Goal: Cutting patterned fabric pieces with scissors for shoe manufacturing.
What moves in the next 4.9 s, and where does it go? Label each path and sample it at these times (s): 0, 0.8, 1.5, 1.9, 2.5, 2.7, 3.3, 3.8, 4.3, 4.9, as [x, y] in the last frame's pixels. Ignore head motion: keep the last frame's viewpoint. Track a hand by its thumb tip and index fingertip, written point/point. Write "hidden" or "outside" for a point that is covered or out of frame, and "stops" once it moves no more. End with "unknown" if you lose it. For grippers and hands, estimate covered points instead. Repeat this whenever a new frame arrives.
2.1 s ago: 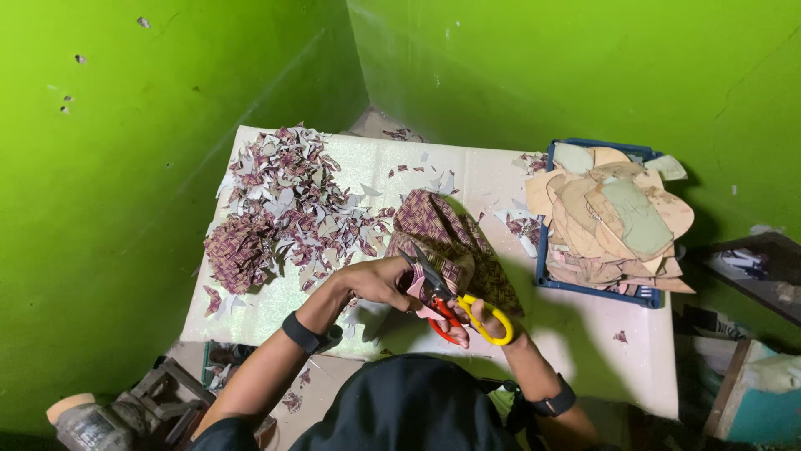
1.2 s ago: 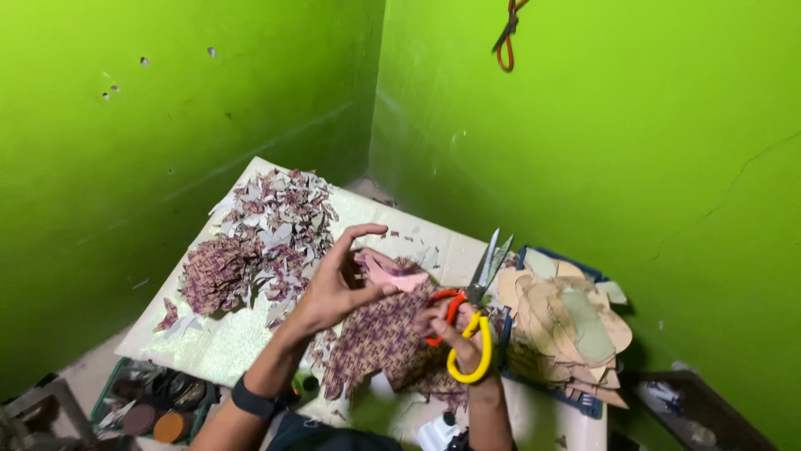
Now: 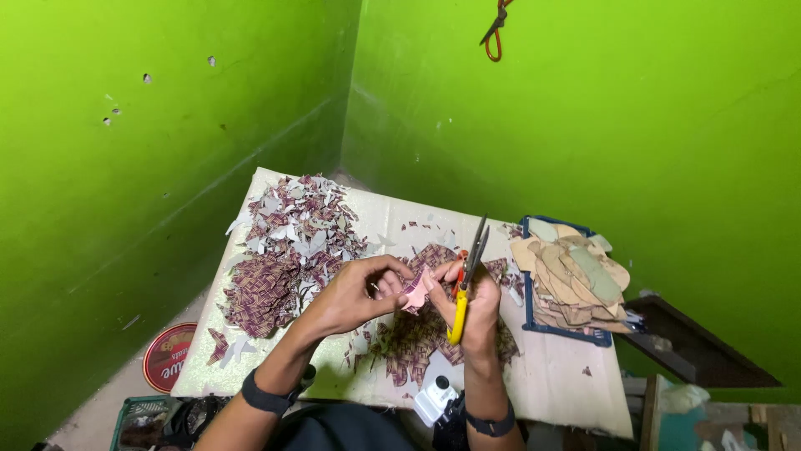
red and yellow handled scissors: [466, 283] [450, 281] [444, 307] [424, 303] [422, 299] [424, 297] [425, 292] [429, 293] [437, 292] [438, 294]
pink pattern template: [417, 292] [400, 268] [404, 208] [400, 194] [405, 199] [406, 200] [411, 206] [411, 206] [416, 212] [418, 225]
small purple patterned fabric piece: [412, 284] [399, 254] [408, 199] [402, 183] [407, 190] [407, 191] [410, 198] [410, 198] [413, 203] [412, 214]
left hand: [404, 300]/[408, 280] [399, 275]/[401, 263] [413, 216]/[406, 200] [406, 201]/[397, 189] [410, 205]/[406, 195] [412, 209]/[407, 200] [415, 213]/[412, 206] [414, 213]/[412, 206] [422, 222]/[420, 211] [426, 237]/[428, 223]
right hand: [430, 281]/[448, 278] [414, 287]/[432, 284] [435, 317]/[423, 302] [415, 310]/[405, 306] [417, 306]/[401, 301] [419, 303]/[404, 299] [420, 298]/[407, 296] [426, 307]/[410, 312] [433, 308]/[416, 305] [435, 307]/[421, 307]

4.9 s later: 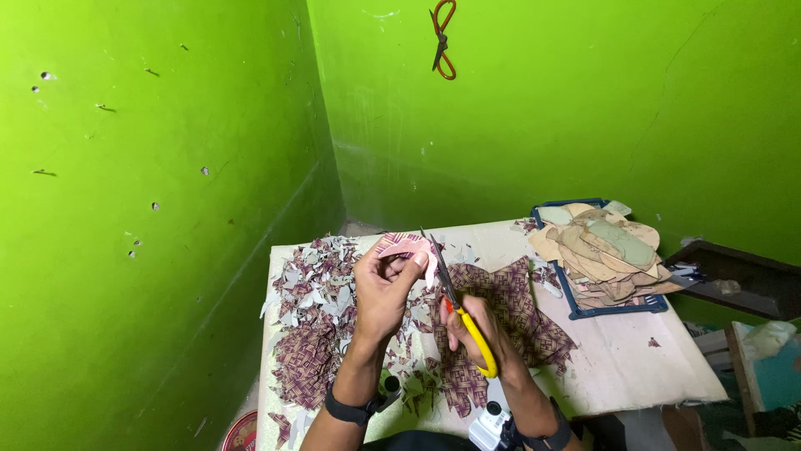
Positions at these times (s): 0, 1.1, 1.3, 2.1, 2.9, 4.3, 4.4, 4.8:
red and yellow handled scissors: [456, 306] [492, 289] [495, 296] [484, 336] [484, 340] [507, 314] [509, 311] [496, 330]
pink pattern template: [411, 248] [442, 285] [448, 290] [444, 279] [452, 289] [461, 320] [460, 321] [452, 305]
small purple patterned fabric piece: [402, 241] [436, 273] [443, 276] [448, 268] [449, 275] [458, 308] [457, 308] [452, 294]
left hand: [421, 257]/[419, 244] [444, 298]/[447, 285] [445, 302]/[445, 295] [444, 284]/[440, 283] [451, 293]/[444, 295] [461, 327]/[454, 317] [461, 321]/[454, 313] [454, 307]/[452, 300]
right hand: [453, 320]/[446, 323] [455, 301]/[471, 297] [458, 300]/[475, 301] [477, 343]/[472, 346] [471, 344]/[479, 353] [471, 323]/[486, 317] [471, 321]/[487, 315] [475, 334]/[488, 330]

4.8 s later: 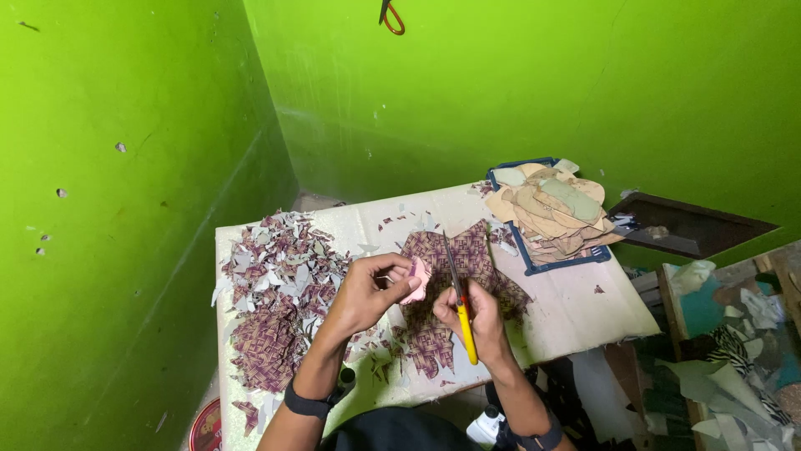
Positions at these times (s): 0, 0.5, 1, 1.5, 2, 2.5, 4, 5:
red and yellow handled scissors: [459, 301] [485, 288] [453, 305] [447, 311] [447, 311] [449, 312] [465, 265] [457, 279]
pink pattern template: [416, 281] [433, 294] [415, 269] [419, 270] [419, 271] [420, 274] [423, 285] [406, 262]
small purple patterned fabric piece: [414, 269] [436, 284] [421, 257] [422, 258] [416, 262] [416, 263] [429, 284] [413, 261]
left hand: [417, 282]/[415, 275] [433, 296]/[432, 285] [412, 272]/[411, 258] [416, 272]/[414, 259] [417, 274]/[415, 262] [420, 276]/[417, 264] [417, 292]/[419, 267] [413, 278]/[403, 248]
right hand: [439, 306]/[451, 302] [449, 291]/[461, 288] [440, 313]/[443, 310] [437, 314]/[435, 321] [436, 313]/[437, 323] [447, 320]/[443, 332] [433, 268]/[447, 264] [428, 285]/[444, 279]

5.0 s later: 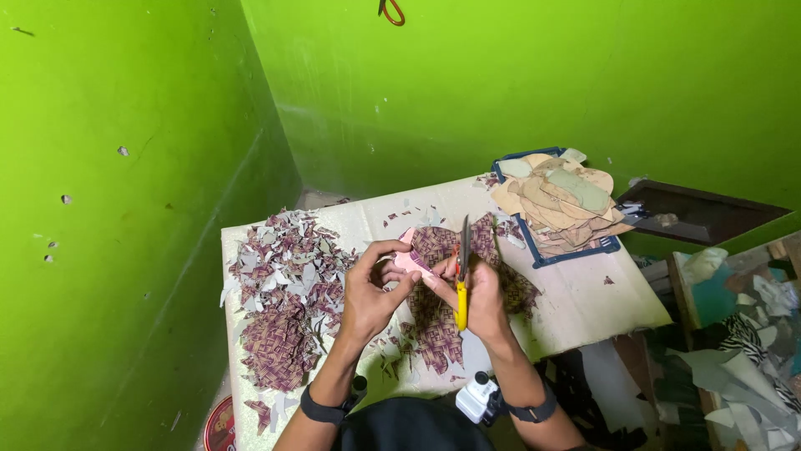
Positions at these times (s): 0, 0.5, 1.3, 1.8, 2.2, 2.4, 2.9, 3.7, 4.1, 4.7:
red and yellow handled scissors: [462, 277] [461, 323] [458, 324] [456, 324] [460, 299] [456, 314] [468, 332] [484, 336] stops
pink pattern template: [411, 261] [403, 256] [412, 264] [408, 261] [385, 263] [368, 305] [378, 338] [434, 353] [428, 355] [339, 354]
small purple patterned fabric piece: [418, 259] [413, 255] [421, 262] [416, 259] [391, 261] [365, 300] [373, 335] [426, 356] [422, 361] [324, 358]
left hand: [418, 277]/[407, 247] [412, 276]/[407, 241] [414, 284]/[416, 249] [414, 284]/[413, 246] [383, 275]/[386, 252] [369, 311]/[355, 286] [378, 338]/[374, 338] [442, 355]/[430, 365] [435, 361]/[424, 367] [326, 357]/[322, 352]
right hand: [433, 283]/[449, 277] [448, 327]/[456, 328] [445, 332]/[452, 332] [443, 332]/[454, 337] [448, 308]/[453, 312] [450, 325]/[462, 317] [475, 342]/[475, 329] [462, 346]/[459, 338] [445, 359]/[435, 356] [347, 357]/[341, 355]

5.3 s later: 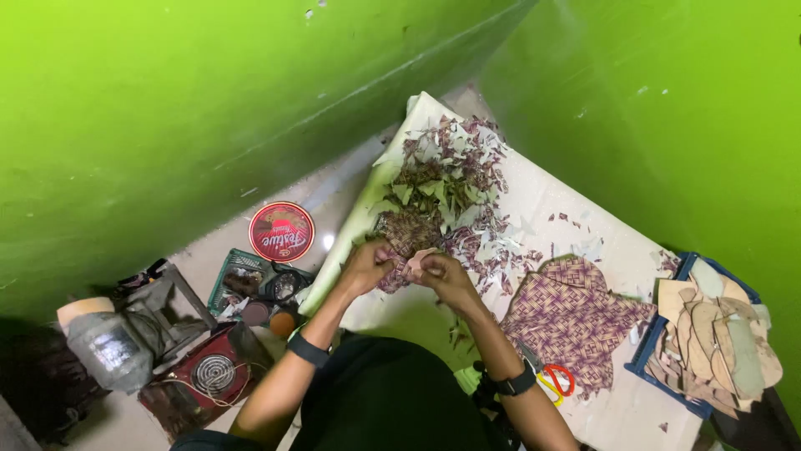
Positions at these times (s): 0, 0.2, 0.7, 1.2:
pink pattern template: [419, 262] [414, 255] [466, 277] [510, 324]
small purple patterned fabric piece: [389, 258] [383, 250] [401, 242] hidden
left hand: [395, 261]/[392, 255] [389, 256]/[386, 249] [401, 257]/[394, 233] [498, 320]/[494, 304]
right hand: [419, 271]/[421, 267] [411, 266]/[413, 266] [465, 289]/[466, 284] [514, 340]/[519, 332]

